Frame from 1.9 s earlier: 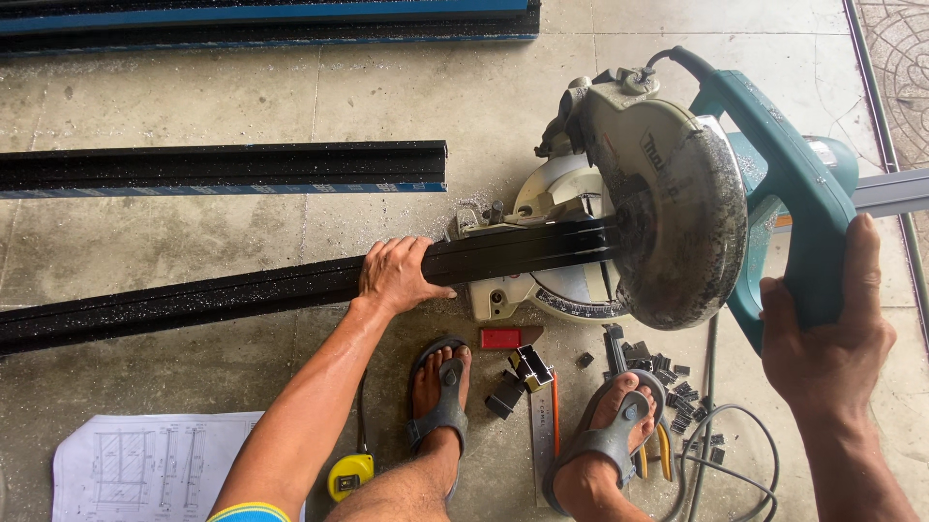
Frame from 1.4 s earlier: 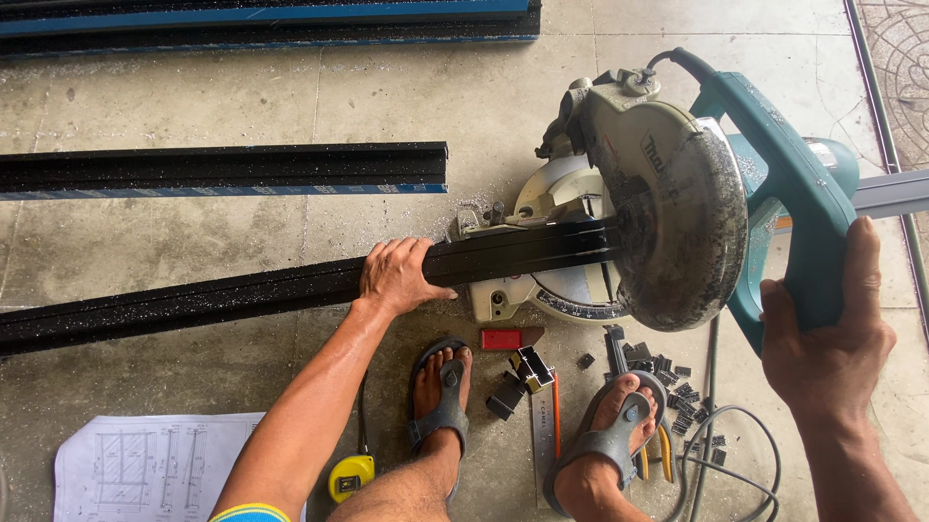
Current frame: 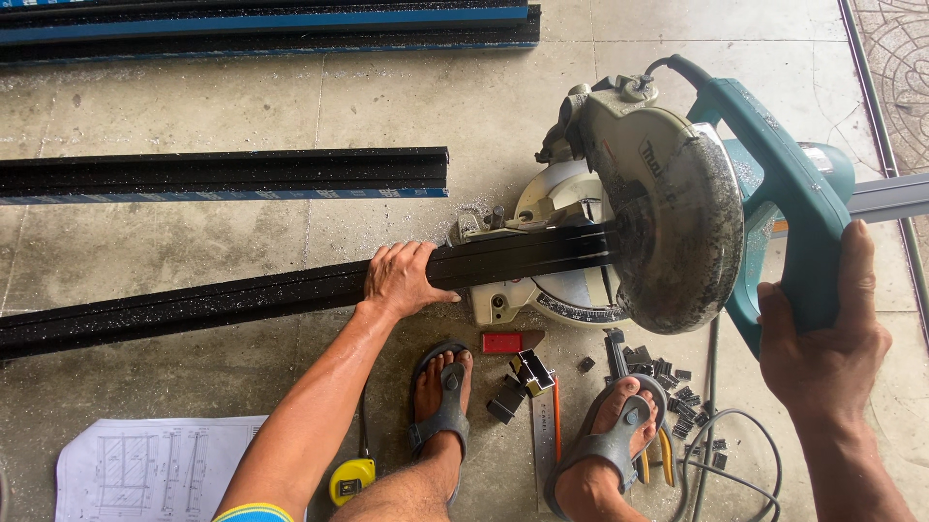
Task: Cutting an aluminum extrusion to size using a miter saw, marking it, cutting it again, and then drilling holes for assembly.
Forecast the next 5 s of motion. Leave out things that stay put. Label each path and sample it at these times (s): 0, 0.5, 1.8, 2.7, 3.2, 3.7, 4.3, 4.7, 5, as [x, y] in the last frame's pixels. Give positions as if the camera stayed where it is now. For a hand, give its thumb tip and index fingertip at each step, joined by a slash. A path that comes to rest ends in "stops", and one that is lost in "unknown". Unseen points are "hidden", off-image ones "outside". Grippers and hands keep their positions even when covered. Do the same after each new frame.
Makita miter saw head: [694, 209] [693, 208] [695, 209] [696, 206] [694, 207] [694, 206] [715, 175] [719, 158] [716, 155]
long black aluminum extrusion: [446, 267] [448, 267] [458, 266] [462, 264] [465, 264] [467, 264] [450, 272] [388, 300] [383, 306]
left hand: [462, 302]/[432, 250] [465, 301]/[434, 251] [474, 299]/[443, 249] [478, 298]/[448, 248] [479, 299]/[450, 248] [481, 299]/[452, 248] [467, 306]/[437, 254] [399, 336]/[373, 278] [397, 346]/[369, 287]
right hand: [770, 291]/[864, 226] [772, 290]/[864, 226] [772, 289]/[864, 225] [772, 289]/[866, 224] [771, 289]/[865, 225] [771, 290]/[864, 225] [818, 228]/outside [862, 154]/[870, 155] unknown

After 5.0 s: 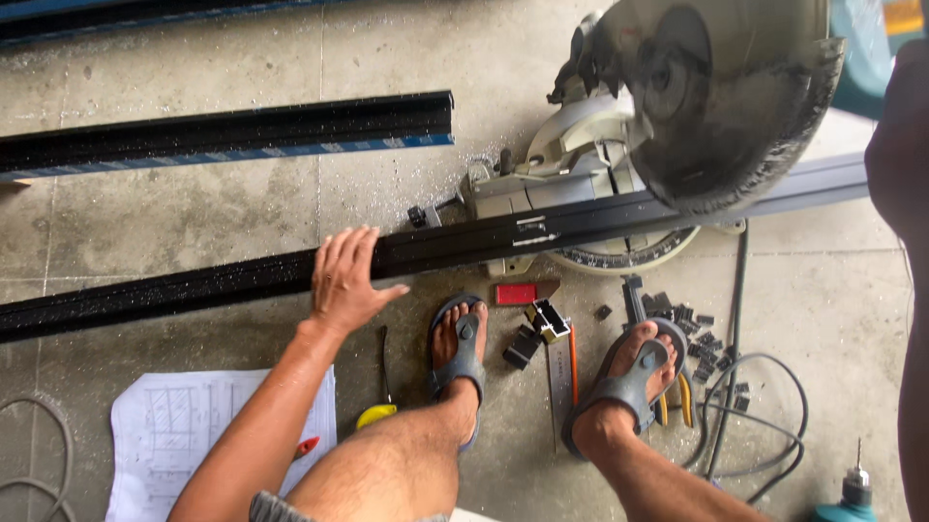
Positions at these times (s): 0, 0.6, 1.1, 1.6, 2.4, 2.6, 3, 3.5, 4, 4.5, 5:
short aluminum profile offcut: [547, 320] [547, 320] [541, 277] [534, 231] stops
left hand: [411, 293]/[380, 236] [566, 364]/[534, 292] [543, 296]/[535, 241] [536, 250]/[532, 194] [536, 245]/[535, 192] [536, 249]/[533, 195] [530, 253]/[532, 197] [513, 243]/[510, 222] [517, 239]/[508, 234] [515, 245]/[508, 234] [528, 254]/[523, 182]

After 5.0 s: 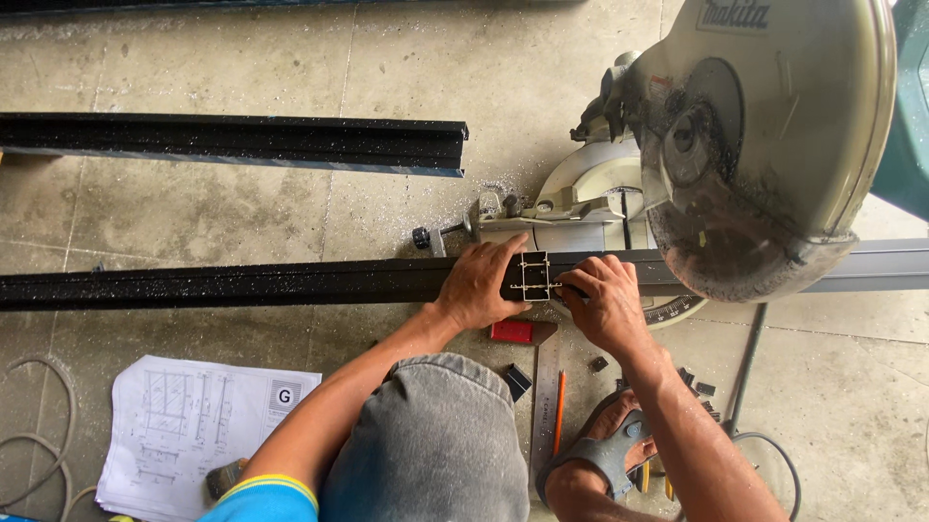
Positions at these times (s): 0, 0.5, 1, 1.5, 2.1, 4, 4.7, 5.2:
teal electric drill: hidden hidden hidden hidden hidden hidden outside [579, 293]
left hand: [523, 306]/[526, 234] [529, 306]/[528, 234] [539, 302]/[522, 243] [536, 291]/[522, 245] [535, 294]/[523, 245] [459, 317]/[463, 257] [519, 323]/[516, 244] [531, 314]/[518, 249]

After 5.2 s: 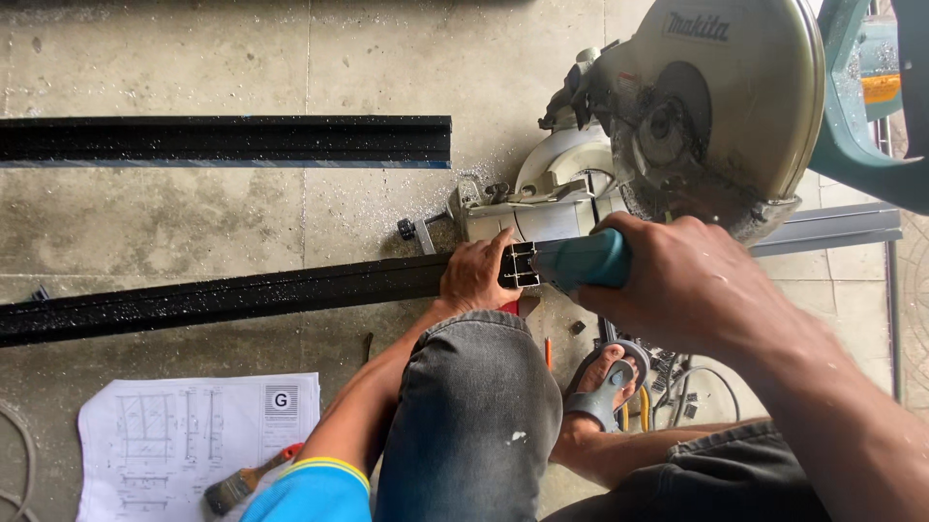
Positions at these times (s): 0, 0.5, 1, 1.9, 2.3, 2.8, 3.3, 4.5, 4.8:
short aluminum profile offcut: [521, 265] [521, 267] [515, 274] [511, 282] [510, 281] [508, 281] [509, 280] [512, 274] [515, 266]
teal electric drill: [595, 261] [571, 233] [544, 232] [545, 232] [546, 232] [545, 234] [545, 234] [567, 238] [582, 251]
left hand: [522, 289]/[509, 230] [525, 290]/[514, 242] [521, 286]/[513, 244] [524, 287]/[505, 264] [523, 287]/[507, 260] [521, 287]/[507, 259] [522, 286]/[508, 260] [523, 288]/[511, 241] [522, 286]/[517, 241]
right hand: [582, 298]/[606, 269] [556, 270]/[578, 234] [530, 270]/[557, 240] [541, 265]/[563, 246] [537, 267]/[564, 239] [539, 267]/[563, 239] [540, 268]/[564, 240] [568, 258]/[595, 266] [572, 279]/[604, 268]

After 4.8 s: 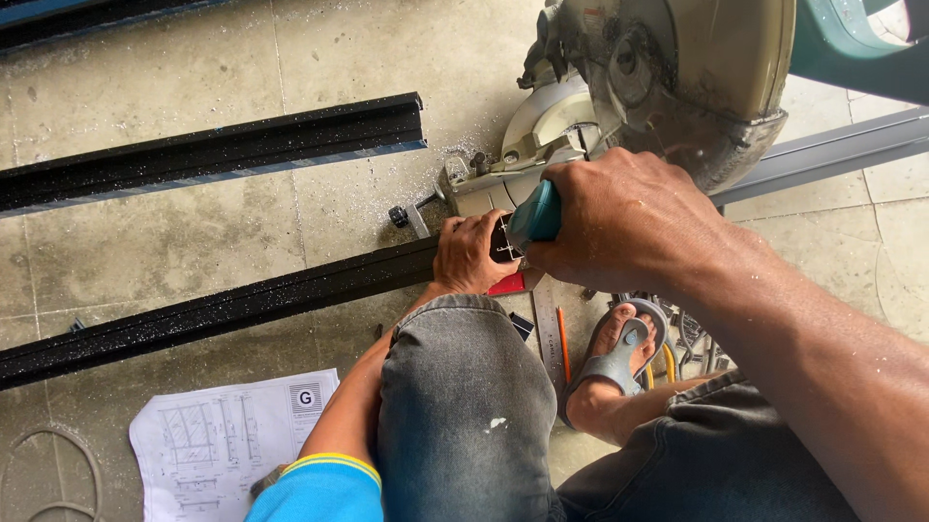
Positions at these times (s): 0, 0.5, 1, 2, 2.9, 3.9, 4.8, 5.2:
short aluminum profile offcut: [507, 239] [502, 239] [499, 242] hidden hidden hidden [511, 336] [506, 339]
teal electric drill: [540, 215] [528, 225] [516, 236] [516, 236] [518, 235] [522, 239] [550, 236] [532, 241]
left hand: [518, 259]/[504, 213] [521, 261]/[503, 213] [510, 257]/[506, 212] [489, 264]/[503, 211] [491, 264]/[500, 213] [500, 259]/[502, 215] [504, 359]/[504, 311] [463, 287]/[435, 238]
right hand: [530, 246]/[569, 228] [536, 247]/[564, 245] [519, 274]/[537, 245] [524, 266]/[547, 245] [525, 264]/[551, 247] [526, 278]/[554, 260] [542, 275]/[566, 230] [519, 279]/[549, 231]

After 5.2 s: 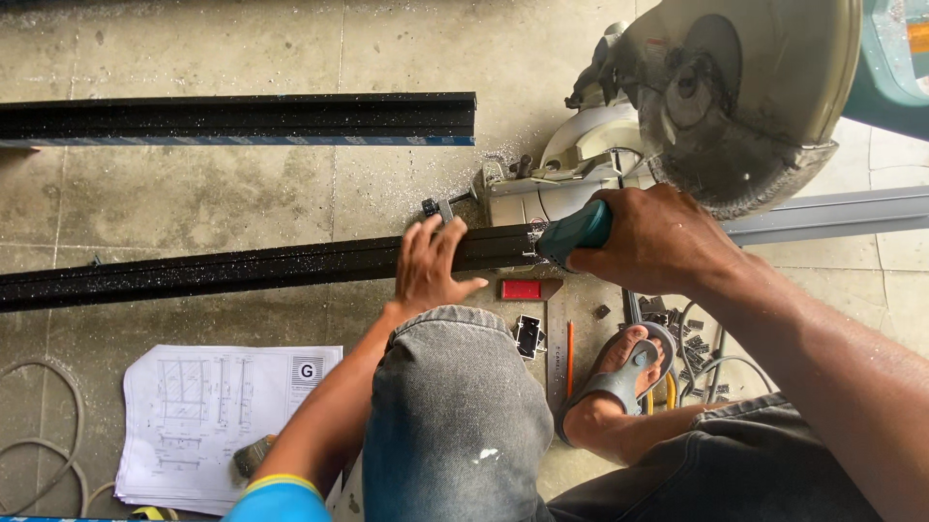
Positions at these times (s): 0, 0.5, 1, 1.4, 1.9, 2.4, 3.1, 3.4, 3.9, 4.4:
teal electric drill: [579, 232] [575, 232] [592, 234] [566, 246] [583, 230] [576, 217] [573, 203] [571, 204] [569, 205] [587, 206]
left hand: [486, 282]/[468, 230] [474, 279]/[445, 236] stops
right hand: [563, 264]/[594, 227] [562, 265]/[589, 225] [578, 243]/[612, 230] [561, 284]/[579, 242] [558, 249]/[601, 234] [566, 254]/[589, 223] [556, 235]/[587, 204] [552, 236]/[584, 203] [553, 234]/[582, 206] [572, 210]/[604, 213]

